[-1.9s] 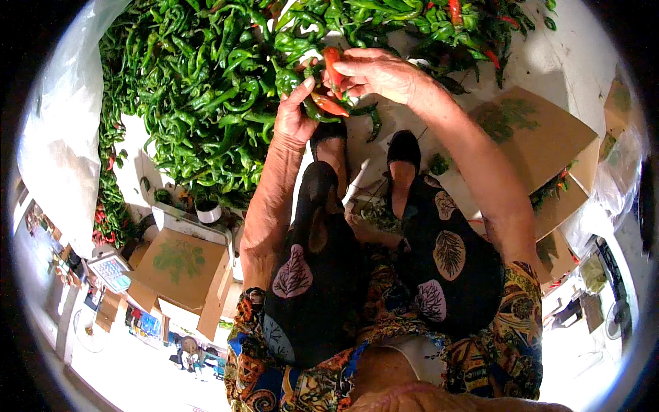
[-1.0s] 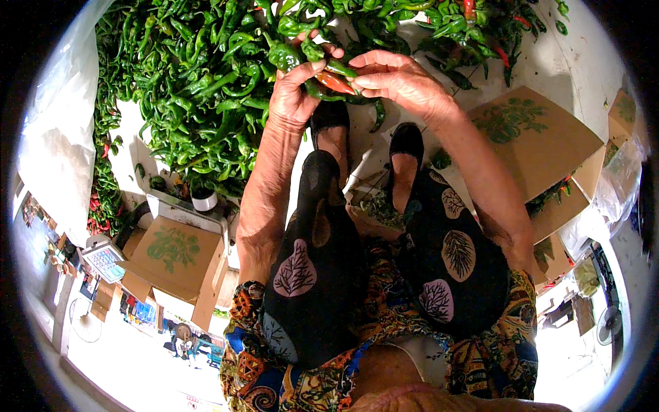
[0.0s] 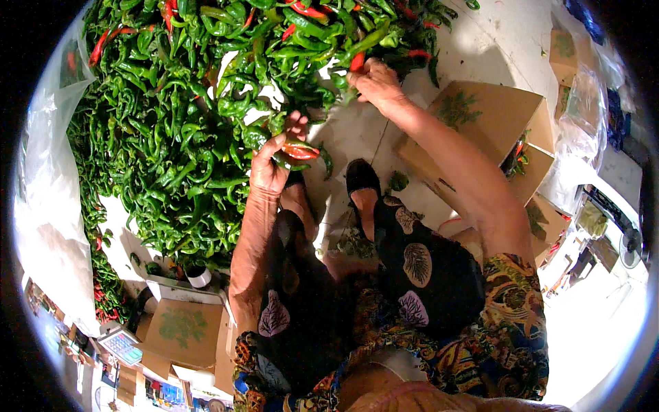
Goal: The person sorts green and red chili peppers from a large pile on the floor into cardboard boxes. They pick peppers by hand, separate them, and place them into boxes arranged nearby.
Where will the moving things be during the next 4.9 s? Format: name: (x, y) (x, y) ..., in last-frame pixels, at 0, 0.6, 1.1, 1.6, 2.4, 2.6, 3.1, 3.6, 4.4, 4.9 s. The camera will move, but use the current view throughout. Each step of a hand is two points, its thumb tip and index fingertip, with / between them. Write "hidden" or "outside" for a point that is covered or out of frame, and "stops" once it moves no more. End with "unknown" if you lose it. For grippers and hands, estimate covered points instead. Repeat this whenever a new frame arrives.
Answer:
bunch of green and red peppers: (282, 144) (269, 143) (252, 196) (243, 232) (271, 181) (270, 185) (274, 181) (266, 158) (459, 114) (486, 132)
red-tipped chili pepper: (359, 57) (282, 145) hidden hidden hidden hidden hidden hidden hidden hidden
handful of long green and red peppers: (416, 55) (416, 55) (408, 56) (379, 60) (361, 81) (368, 87) (370, 81) (337, 127) (532, 151) (522, 158)
left hand: (279, 137)/(289, 117) (266, 145)/(261, 117) (261, 278)/(257, 272) (259, 237)/(256, 228) (281, 177)/(276, 165) (279, 180)/(274, 166) (281, 180)/(277, 167) (275, 159)/(269, 126) (480, 139)/(479, 95) (507, 142)/(498, 109)
right hand: (344, 76)/(350, 73) (304, 150)/(303, 148) (417, 64)/(412, 49) (390, 66)/(388, 51) (363, 115)/(355, 105) (364, 108)/(354, 98) (366, 104)/(352, 95) (333, 95)/(307, 101) (500, 148)/(487, 122) (493, 161)/(497, 147)

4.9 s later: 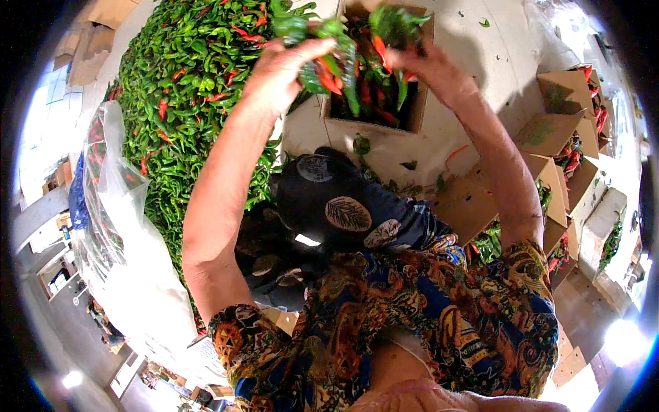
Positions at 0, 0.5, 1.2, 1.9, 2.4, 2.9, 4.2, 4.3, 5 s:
bunch of green and red peppers: (319, 60) (350, 64) hidden hidden hidden hidden hidden hidden hidden
handful of long green and red peppers: (396, 36) (356, 68) hidden hidden hidden hidden hidden hidden hidden
left hand: (329, 47)/(320, 33) (248, 129)/(247, 118) (255, 161)/(248, 149) (253, 139)/(237, 130) (255, 186)/(254, 179) (256, 159)/(250, 148) (287, 158)/(265, 136) (290, 154)/(270, 131) (248, 217)/(245, 205)
right hand: (400, 68)/(392, 52) (369, 86)/(370, 70) (266, 76)/(272, 69) (271, 104)/(262, 87) (276, 118)/(276, 111) (282, 132)/(288, 135) (322, 125)/(323, 120) (320, 125)/(321, 119) (312, 138)/(312, 137)

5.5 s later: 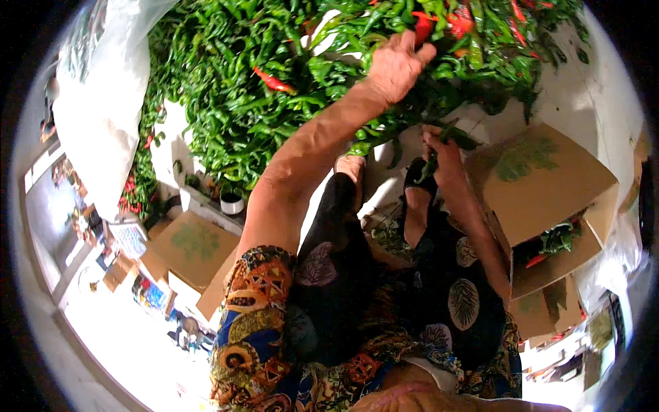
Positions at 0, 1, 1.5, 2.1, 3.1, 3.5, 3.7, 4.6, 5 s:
bunch of red chili peppers: (437, 146) (414, 133) (418, 125) (437, 137) (449, 131) (448, 129) (445, 128) (454, 128) (465, 138)
plump red chili pepper: (423, 26) (400, 25) (418, 116) hidden hidden hidden hidden hidden hidden
pointed red chili pepper: (460, 23) (460, 23) (460, 23) (468, 36) hidden hidden hidden hidden hidden
left hand: (414, 64)/(425, 54) (395, 49)/(378, 33) (399, 144)/(398, 134) (446, 61)/(447, 34) (392, 120)/(401, 111) (440, 45)/(438, 29) (438, 50)/(422, 20) (436, 68)/(432, 48) (418, 136)/(415, 123)
right hand: (426, 132)/(426, 129) (409, 128)/(408, 125) (412, 128)/(410, 119) (434, 138)/(429, 134) (444, 130)/(442, 126) (439, 130)/(440, 126) (434, 131)/(438, 127) (444, 128)/(444, 114) (453, 136)/(476, 130)

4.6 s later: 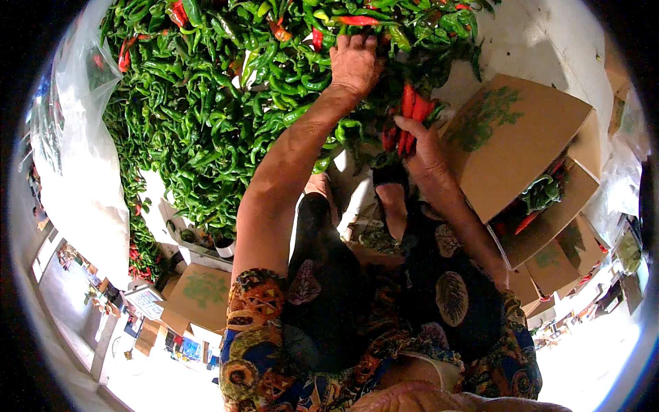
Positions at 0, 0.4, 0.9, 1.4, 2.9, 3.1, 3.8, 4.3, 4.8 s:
bunch of red chili peppers: (412, 115) (428, 121) (428, 131) (425, 129) (421, 103) (469, 133) (542, 202) (543, 211) (543, 211)
handful of orange-green peppers: hidden hidden hidden (349, 58) (338, 67) (375, 71) (522, 193) (522, 193) hidden
small bunch of red and green peppers: hidden hidden hidden hidden hidden hidden (369, 243) (290, 137) (346, 130)
left hand: (380, 60)/(371, 41) (378, 133)/(373, 121) (386, 95)/(380, 77) (350, 82)/(356, 61) (375, 125)/(380, 87) (418, 148)/(424, 110) (530, 200)/(526, 155) (288, 141)/(289, 124) (340, 143)/(335, 131)
right hand: (399, 119)/(399, 104) (413, 124)/(437, 110) (412, 135)/(437, 122) (410, 135)/(435, 120) (403, 131)/(409, 88) (451, 157)/(462, 109) (531, 219)/(557, 208) (539, 215)/(578, 203) (367, 145)/(358, 141)

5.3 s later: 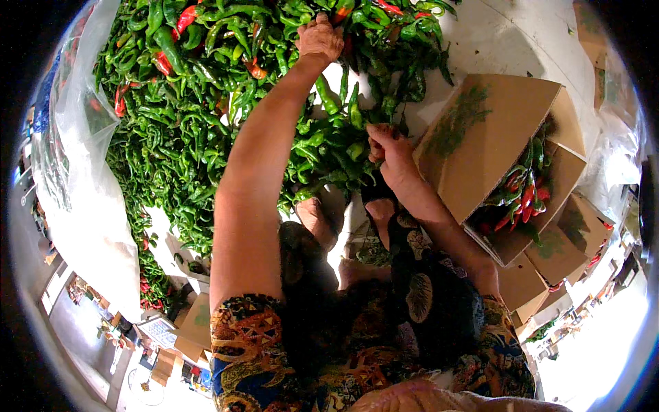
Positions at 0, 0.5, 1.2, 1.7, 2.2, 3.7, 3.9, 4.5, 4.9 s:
small bunch of red and green peppers: (389, 132) (391, 140) (391, 136) (397, 133) (397, 130) (513, 157) (519, 154) hidden hidden
short red chili pepper: (343, 12) (343, 12) (343, 12) (343, 12) (359, 79) hidden hidden hidden hidden
green chili pepper: hidden hidden hidden hidden hidden (541, 162) (486, 118) hidden hidden
left hand: (341, 32)/(332, 26) (370, 127)/(367, 117) (330, 55)/(322, 40) (344, 61)/(332, 50) (367, 100)/(345, 80) (550, 187)/(545, 156) (498, 143)/(485, 115) (249, 273)/(248, 269) (256, 250)/(255, 245)
right hand: (372, 128)/(374, 134) (381, 130)/(378, 129) (378, 135)/(377, 128) (379, 134)/(380, 128) (380, 131)/(383, 123) (534, 185)/(543, 152) (543, 172)/(559, 151) (488, 198)/(485, 174) (447, 201)/(456, 171)

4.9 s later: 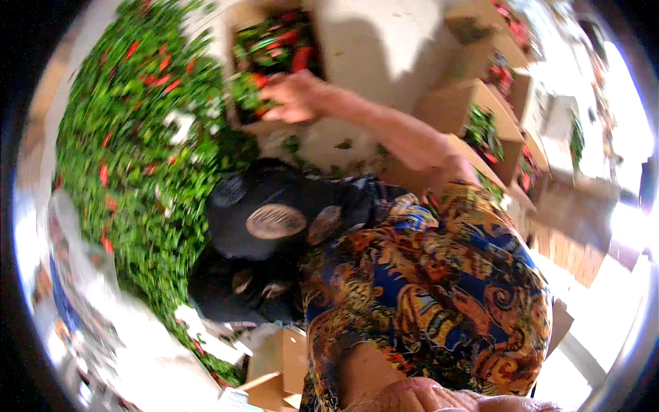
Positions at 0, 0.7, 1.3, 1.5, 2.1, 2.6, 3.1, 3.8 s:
handful of mixed chili peppers: hidden hidden hidden hidden hidden hidden (201, 68) (191, 138)
left hand: (252, 284)/(252, 282) (229, 172)/(227, 164) (261, 240)/(257, 235) (312, 292)/(310, 292) (341, 305)/(336, 303) (230, 234)/(225, 228) (198, 139)/(186, 124) (202, 144)/(195, 133)
right hand: (270, 121)/(264, 102) (304, 105)/(289, 93) (297, 113)/(285, 106) (274, 113)/(260, 103) (252, 130)/(239, 123) (240, 137)/(236, 121) (218, 69)/(238, 38) (195, 147)/(181, 136)

